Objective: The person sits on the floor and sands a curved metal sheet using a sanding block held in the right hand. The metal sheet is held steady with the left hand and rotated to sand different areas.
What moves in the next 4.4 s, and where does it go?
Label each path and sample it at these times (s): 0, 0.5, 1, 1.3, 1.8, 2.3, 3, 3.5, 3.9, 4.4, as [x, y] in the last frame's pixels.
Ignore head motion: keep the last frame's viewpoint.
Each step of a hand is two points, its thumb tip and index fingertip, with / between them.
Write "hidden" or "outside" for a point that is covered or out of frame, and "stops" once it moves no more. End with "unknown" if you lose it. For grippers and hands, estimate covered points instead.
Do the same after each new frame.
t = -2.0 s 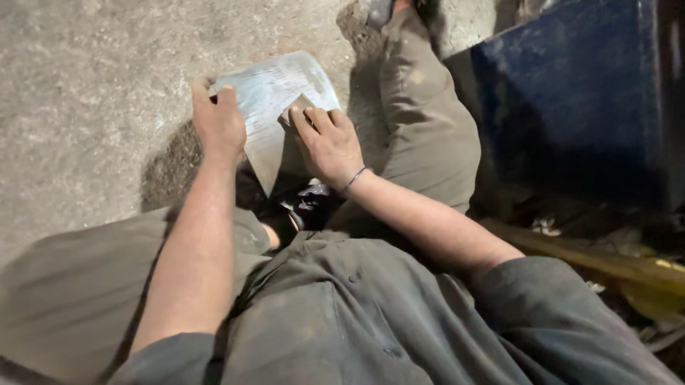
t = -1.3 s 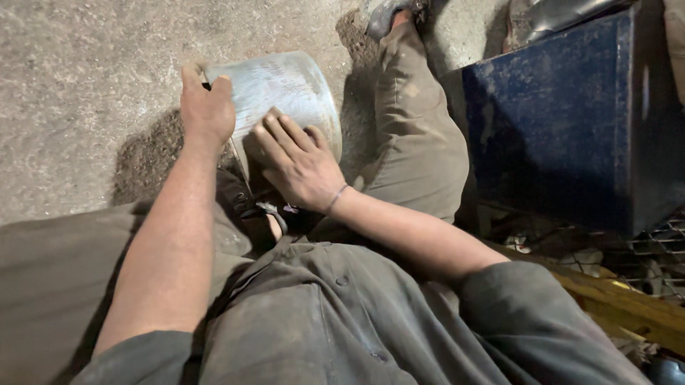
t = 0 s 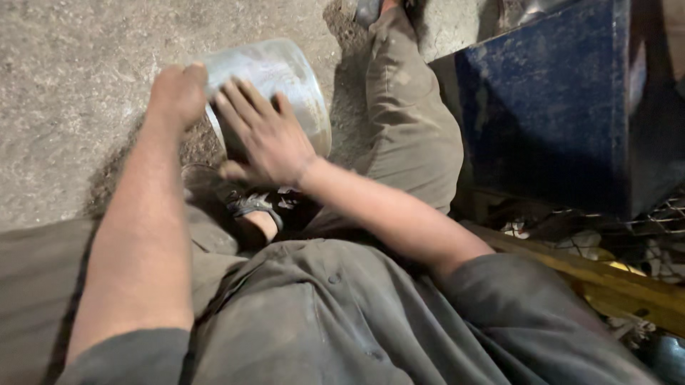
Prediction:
curved metal sheet: [270, 98] [257, 107] [255, 105] [254, 117] [253, 117] [250, 114] [247, 112] [247, 111] [260, 107] [262, 108]
brown sanding block: [229, 101] [265, 108] [259, 102] [270, 61] [276, 68] [268, 71] [274, 71] [269, 64] [243, 85] [229, 92]
left hand: [191, 71]/[194, 86] [191, 68]/[187, 81] [185, 70]/[188, 86] [192, 75]/[193, 86] [193, 73]/[191, 87] [189, 69]/[187, 83] [180, 67]/[177, 84] [178, 76]/[174, 93] [184, 78]/[183, 98] [187, 74]/[184, 96]
right hand: [216, 171]/[220, 93] [241, 176]/[262, 101] [241, 171]/[255, 97] [246, 103]/[267, 53] [257, 114]/[277, 56] [249, 123]/[268, 60] [252, 129]/[272, 60] [249, 121]/[268, 58] [228, 150]/[238, 77] [215, 165]/[227, 86]

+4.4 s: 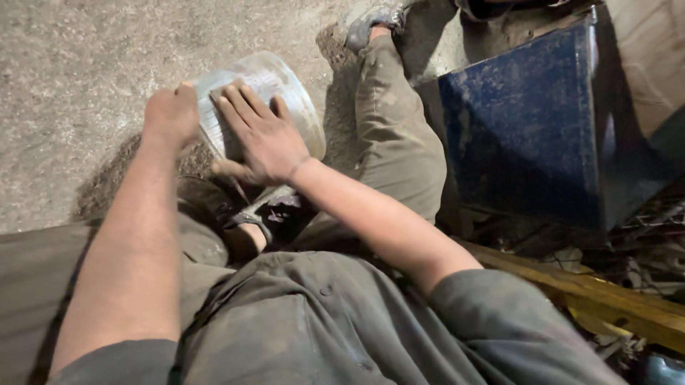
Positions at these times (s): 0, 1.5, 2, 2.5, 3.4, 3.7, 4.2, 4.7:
curved metal sheet: [259, 115] [247, 119] [250, 121] [245, 125] [249, 117] [258, 112] [257, 110] [257, 116]
brown sanding block: [228, 98] [247, 70] [257, 65] [259, 60] [266, 99] [257, 135] [256, 130] [254, 137]
right hand: [212, 169]/[225, 93] [223, 121]/[245, 59] [230, 110]/[250, 52] [231, 99]/[251, 51] [248, 159]/[265, 95] [244, 210]/[258, 140] [244, 201]/[257, 133] [248, 206]/[256, 140]

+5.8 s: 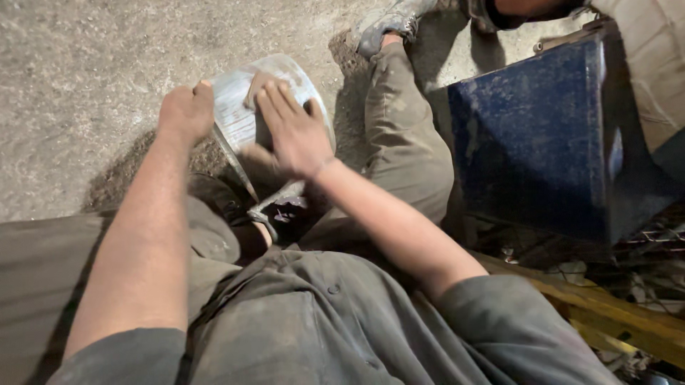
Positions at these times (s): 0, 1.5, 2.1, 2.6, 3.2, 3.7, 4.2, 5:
curved metal sheet: [268, 120] [260, 121] [266, 115] [271, 114] [258, 131] [245, 137] [269, 133] [272, 152]
brown sanding block: [264, 93] [272, 79] [236, 120] [244, 114] [268, 85] [279, 69] [330, 102] [306, 110]
left hand: [203, 81]/[196, 100] [200, 81]/[191, 103] [199, 81]/[189, 102] [201, 82]/[195, 101] [201, 89]/[186, 110] [269, 102]/[225, 76] [340, 178]/[348, 149] [252, 105]/[247, 101]
right hand: [242, 148]/[266, 90] [235, 130]/[268, 75] [214, 194]/[233, 123] [227, 178]/[247, 110] [239, 126]/[264, 81] [284, 84]/[284, 73] [338, 121]/[330, 117] [331, 120]/[329, 106]

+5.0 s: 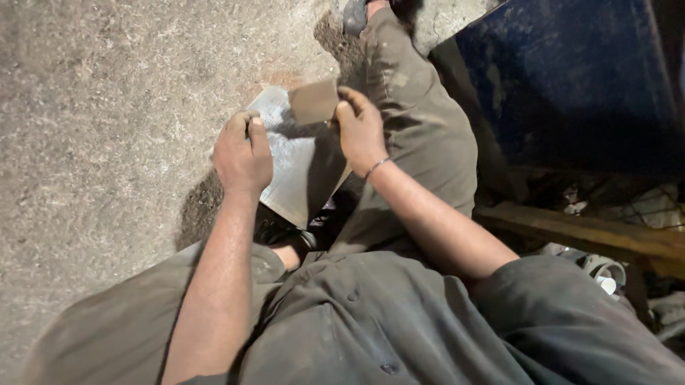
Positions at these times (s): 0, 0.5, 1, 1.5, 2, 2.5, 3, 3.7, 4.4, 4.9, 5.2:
curved metal sheet: [291, 156] [288, 139] [281, 133] [275, 126] [278, 150] [273, 148] [279, 148] [281, 140] [278, 141] [278, 136] [270, 146]
brown sanding block: [314, 102] [308, 128] [290, 115] [273, 103] [272, 140] [269, 106] [275, 93] [260, 173] [262, 138] [263, 173] [270, 114]
left hand: [259, 120]/[255, 115] [287, 130]/[278, 111] unknown
right hand: [340, 104]/[335, 90] [301, 120]/[315, 113] [309, 116]/[317, 107] [278, 109]/[273, 101] [273, 131]/[275, 126] [268, 106]/[272, 101] [275, 98]/[268, 99] [262, 170]/[253, 165] [266, 146]/[255, 144] [268, 173]/[254, 169] [272, 124]/[257, 122]

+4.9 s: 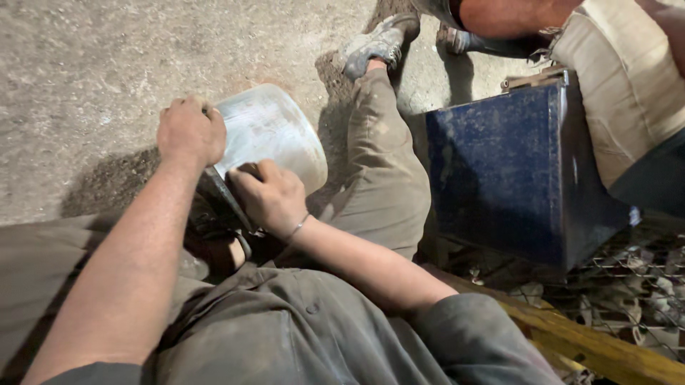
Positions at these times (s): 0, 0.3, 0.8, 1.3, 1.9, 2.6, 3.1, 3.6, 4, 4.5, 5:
curved metal sheet: [265, 145] [254, 152] [261, 146] [264, 145] [258, 150] [265, 150] [265, 148] [266, 146] [258, 153] [260, 155] [259, 158]
brown sanding block: [246, 173] [278, 122] [244, 162] [243, 171] [280, 148] [237, 153] [249, 156] [255, 154] [295, 142] [315, 141] [314, 130]
left hand: [213, 113]/[206, 114] [213, 113]/[207, 112] [211, 112]/[203, 112] [210, 111]/[204, 111] [214, 116]/[207, 117] [211, 113]/[207, 112] [210, 112]/[207, 112] [213, 111]/[209, 111] [228, 117]/[208, 115] [235, 114]/[212, 114] [236, 113]/[213, 114]
right hand: [252, 175]/[239, 165] [275, 131]/[263, 123] [257, 162]/[241, 154] [248, 181]/[236, 170] [275, 157]/[264, 146] [245, 160]/[234, 151] [253, 157]/[239, 151] [259, 158]/[250, 153] [292, 144]/[283, 139] [308, 147]/[300, 142] [309, 136]/[297, 132]

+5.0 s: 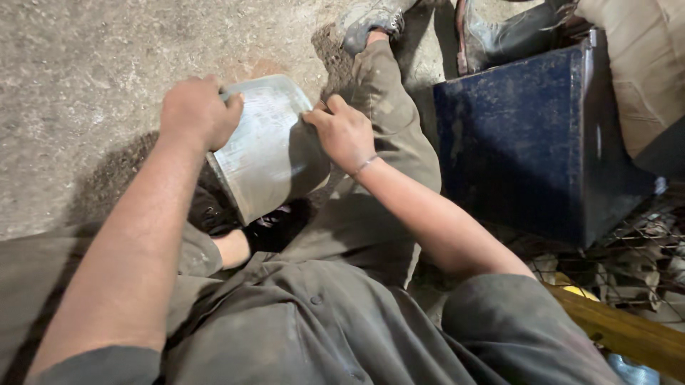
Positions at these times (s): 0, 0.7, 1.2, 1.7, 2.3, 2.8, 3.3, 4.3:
brown sanding block: [319, 110] [298, 76] [310, 80] [305, 93] [303, 77] [314, 96] [322, 96] [317, 104]
left hand: [238, 98]/[215, 101] [235, 96]/[212, 97] [235, 94]/[214, 94] [235, 94]/[213, 94] [240, 92]/[215, 90] [278, 112]/[246, 85] [301, 143]/[257, 76] [305, 150]/[262, 80]
right hand: [314, 117]/[302, 113] [298, 91]/[287, 89] [305, 92]/[296, 89] [307, 104]/[295, 101] [300, 89]/[291, 87] [314, 107]/[300, 97] [322, 111]/[307, 101] [318, 116]/[308, 110]

